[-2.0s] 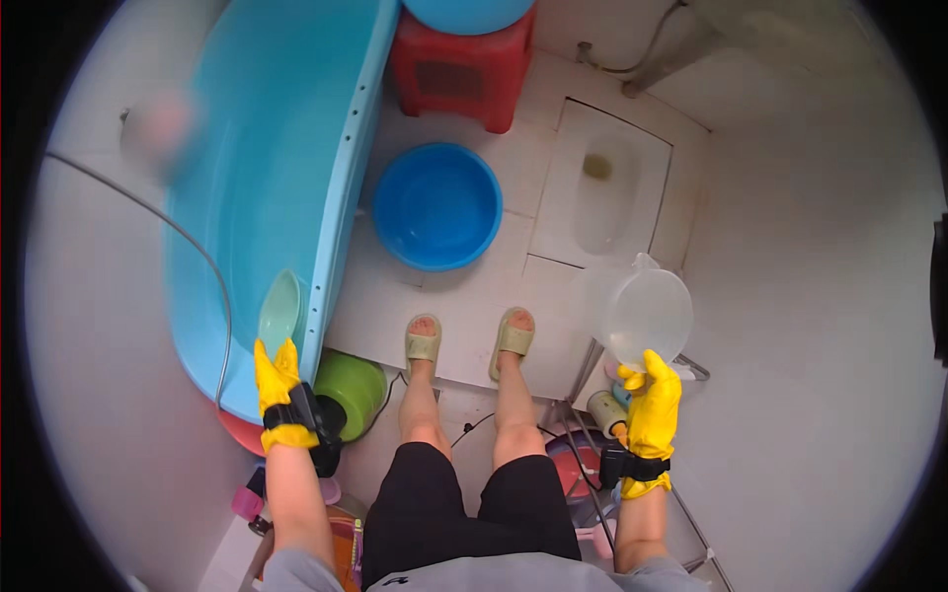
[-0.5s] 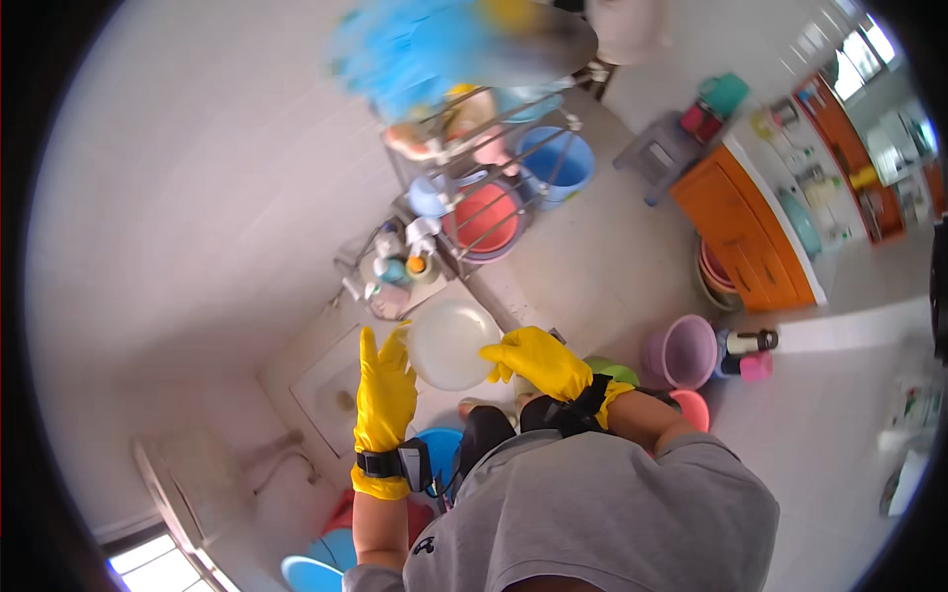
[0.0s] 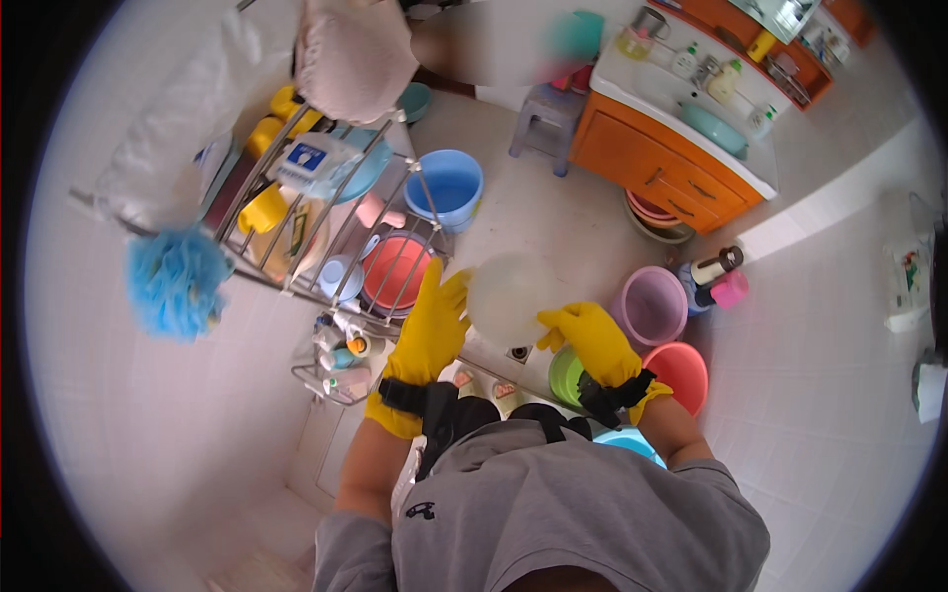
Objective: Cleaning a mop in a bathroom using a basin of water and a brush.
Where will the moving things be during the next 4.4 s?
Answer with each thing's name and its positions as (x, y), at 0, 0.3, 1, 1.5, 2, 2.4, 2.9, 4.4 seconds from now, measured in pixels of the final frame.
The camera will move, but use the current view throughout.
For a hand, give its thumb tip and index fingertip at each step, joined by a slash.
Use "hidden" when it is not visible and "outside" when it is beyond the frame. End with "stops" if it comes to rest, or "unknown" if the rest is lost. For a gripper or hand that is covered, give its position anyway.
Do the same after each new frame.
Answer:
translucent plastic measuring jug: (511, 297) (569, 239) (572, 150) (525, 123) (488, 107) (459, 92) (442, 148) (426, 168)
left hand: (464, 301)/(479, 283) (518, 184)/(549, 208) (537, 159)/(551, 128) (487, 121)/(487, 113) (450, 120)/(448, 91) (430, 117)/(433, 107) (392, 152)/(413, 149) (398, 213)/(404, 201)
right hand: (551, 316)/(542, 327) (613, 276)/(596, 270) (603, 172)/(588, 181) (555, 131)/(545, 144) (518, 112)/(517, 130) (484, 90)/(485, 107) (463, 139)/(471, 151) (445, 155)/(457, 159)

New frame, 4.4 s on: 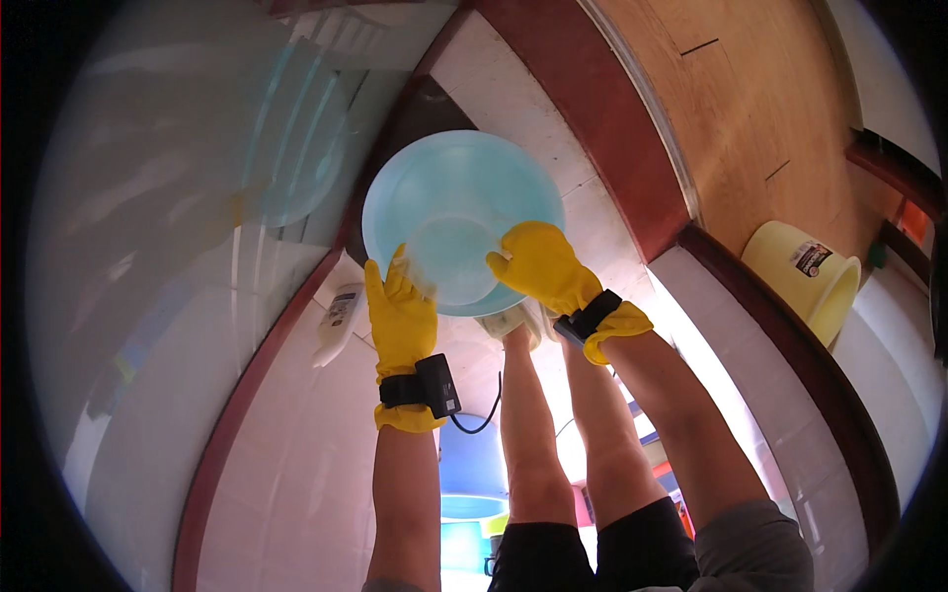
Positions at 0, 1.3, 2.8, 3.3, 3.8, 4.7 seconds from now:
translucent plastic measuring jug: (450, 258) (448, 264) (624, 18) (781, 50) (850, 154) (849, 284)
light blue plastic basin: (462, 219) (466, 213) (818, 59) (883, 81) (929, 195) (920, 302)
left hand: (387, 283)/(400, 257) (360, 268)/(356, 257) outside unknown
right hand: (491, 258)/(509, 254) (553, 191)/(547, 169) (687, 151)/(716, 125) (740, 154)/(768, 164) (801, 208)/(809, 226) (793, 315)/(787, 317)

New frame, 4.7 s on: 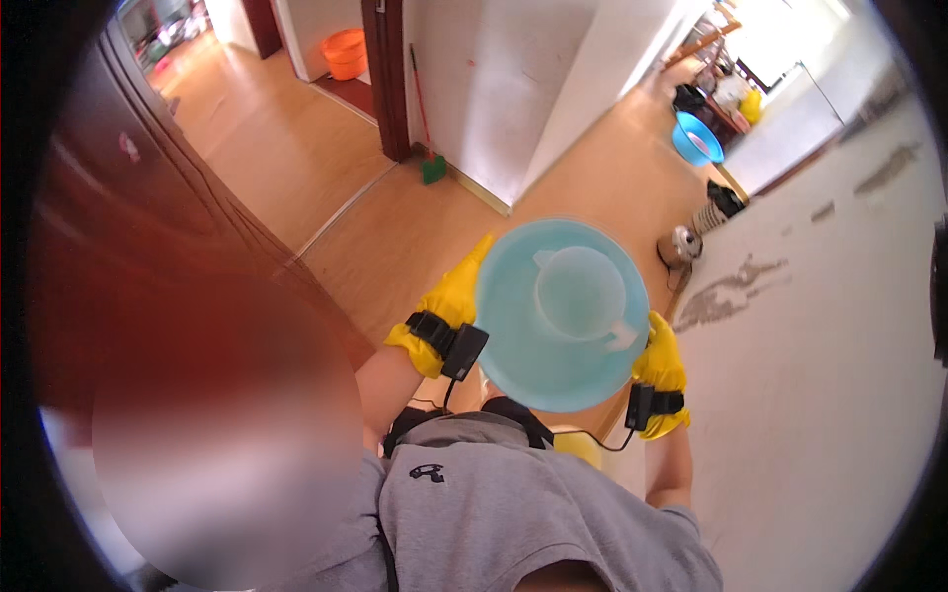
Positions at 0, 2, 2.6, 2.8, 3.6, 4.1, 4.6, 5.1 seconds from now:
translucent plastic measuring jug: (579, 293) (361, 115) (481, 83) (514, 86) (534, 45) (543, 26) (589, 32) (624, 62)
light blue plastic basin: (561, 314) (368, 129) (471, 82) (499, 83) (527, 42) (541, 27) (584, 26) (616, 49)
left hand: (511, 291)/(496, 237) (314, 113)/(316, 105) (437, 53)/(444, 42) (476, 39)/(478, 42) (500, 21)/(509, 8) (519, 6)/outside (563, 6)/(576, 0) (604, 27)/(620, 25)
right hand: (631, 336)/(632, 319) (426, 134)/(435, 116) (508, 113)/(530, 110) (536, 121)/(558, 116) (556, 66)/(570, 66) (568, 49)/(582, 50) (600, 46)/(615, 52) (626, 70)/(639, 77)

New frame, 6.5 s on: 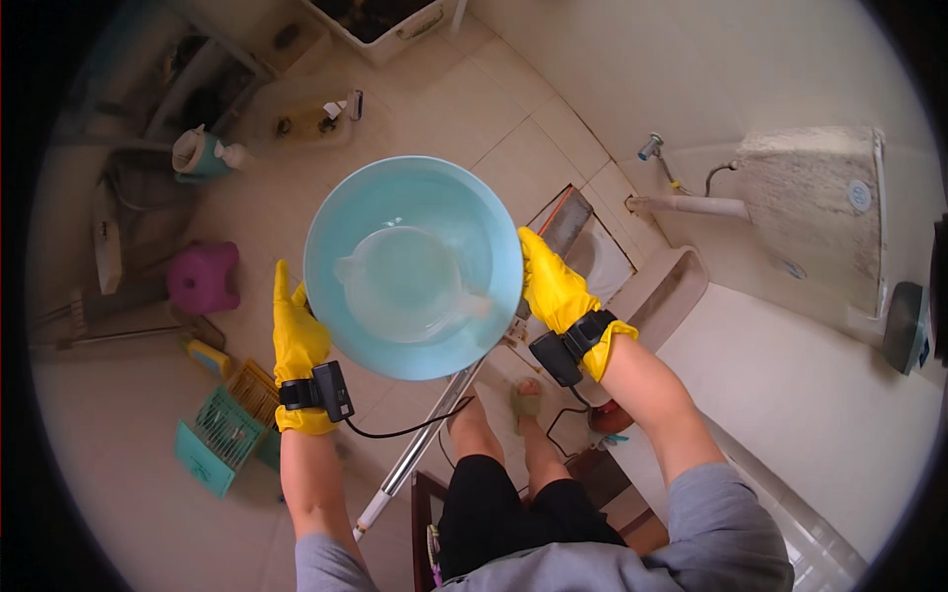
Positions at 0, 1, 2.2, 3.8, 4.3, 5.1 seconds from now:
translucent plastic measuring jug: (403, 281) (459, 185) stops
light blue plastic basin: (413, 268) (458, 186) stops
teal cleaning brush: (615, 440) (615, 440) hidden (606, 411) (539, 358) (442, 317)
left hand: (321, 307)/(288, 261) (385, 243)/(354, 204) (372, 309)/(392, 294) (561, 434)/(557, 428) (530, 393)/(527, 375) (456, 344)/(462, 335)
right hand: (528, 228)/(500, 237) (518, 159)/(507, 185) (602, 362)/(596, 354) (619, 448)/(609, 447) (546, 414)/(552, 385) (484, 350)/(475, 340)

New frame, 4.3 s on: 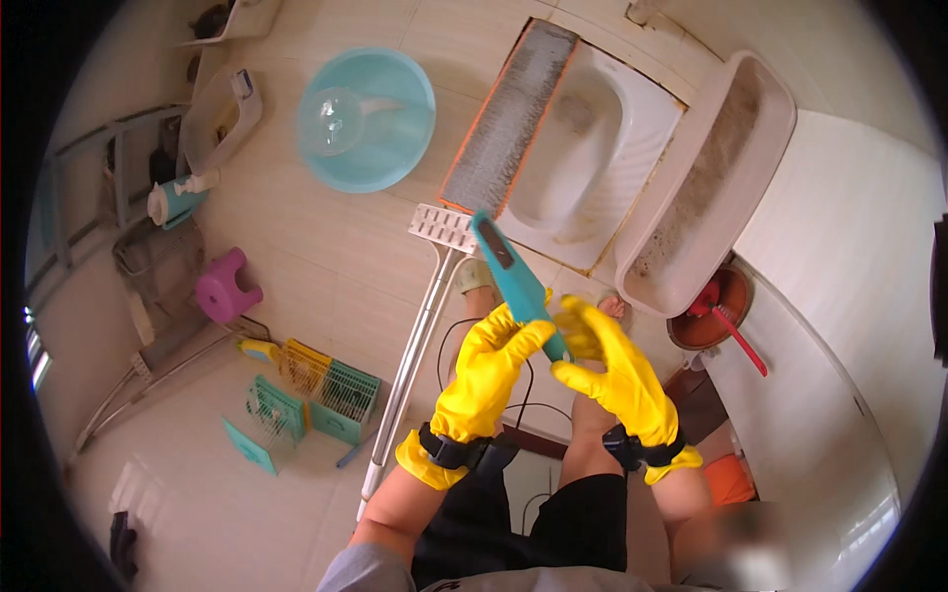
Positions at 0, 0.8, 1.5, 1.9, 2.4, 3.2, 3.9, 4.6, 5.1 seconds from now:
translucent plastic measuring jug: (332, 121) (332, 121) (332, 121) (332, 121) (332, 121) (344, 91) (368, 158) (392, 150) (384, 155)
teal cleaning brush: (518, 286) (381, 256) (584, 125) (638, 135) (630, 143) (591, 155) (579, 171) (547, 174) (499, 194)
left hand: (541, 328)/(542, 302) (437, 281)/(455, 266) (444, 197)/(464, 175) (386, 142)/(407, 143) (376, 126)/(388, 121) (346, 151)/(346, 134) (322, 195)/(326, 197) (324, 177)/(324, 165) (311, 183)/(309, 174)
right hand: (566, 356)/(580, 311) (455, 286)/(459, 271) (604, 208)/(592, 189) (643, 219)/(637, 196) (635, 229)/(631, 204) (601, 235)/(600, 218) (589, 239)/(591, 222) (572, 218)/(576, 204) (534, 222)/(545, 212)

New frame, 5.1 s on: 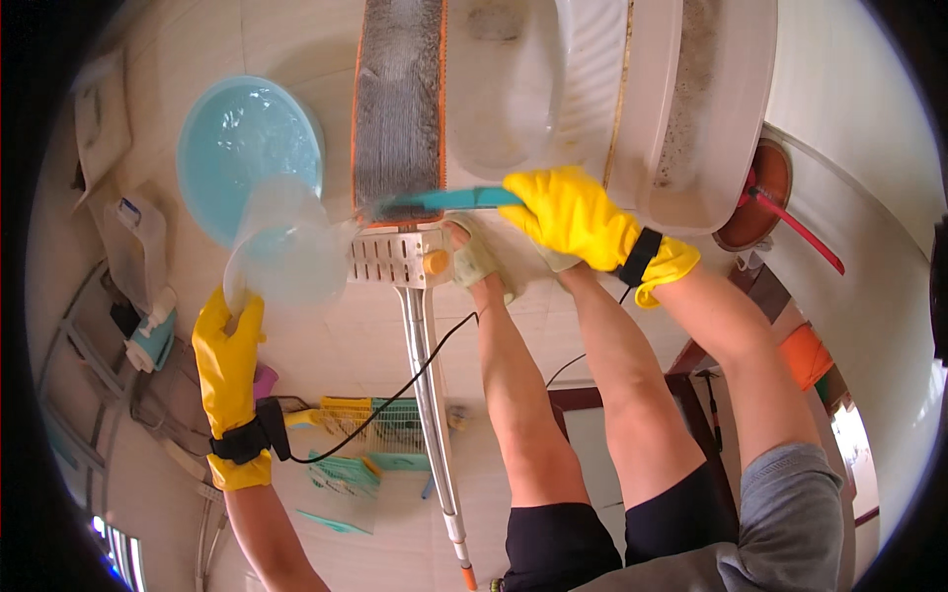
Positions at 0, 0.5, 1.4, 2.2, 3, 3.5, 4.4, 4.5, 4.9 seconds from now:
translucent plastic measuring jug: (287, 249) (277, 254) (272, 251) (279, 228) (282, 164) (276, 151) (276, 150) (274, 153) (272, 134)
teal cleaning brush: (452, 200) (442, 204) (420, 138) (458, 171) outside outside outside outside outside
left hand: (253, 299)/(248, 286) (248, 305)/(242, 296) (263, 296)/(262, 295) (264, 285)/(255, 291) (252, 232)/(239, 270) (241, 211)/(232, 264) (242, 208)/(237, 265) (241, 208)/(236, 267) (233, 180)/(227, 252)
right hand: (514, 201)/(522, 182) (503, 197)/(508, 173) (491, 142)/(501, 124) (516, 170)/(521, 154) outside outside outside outside outside

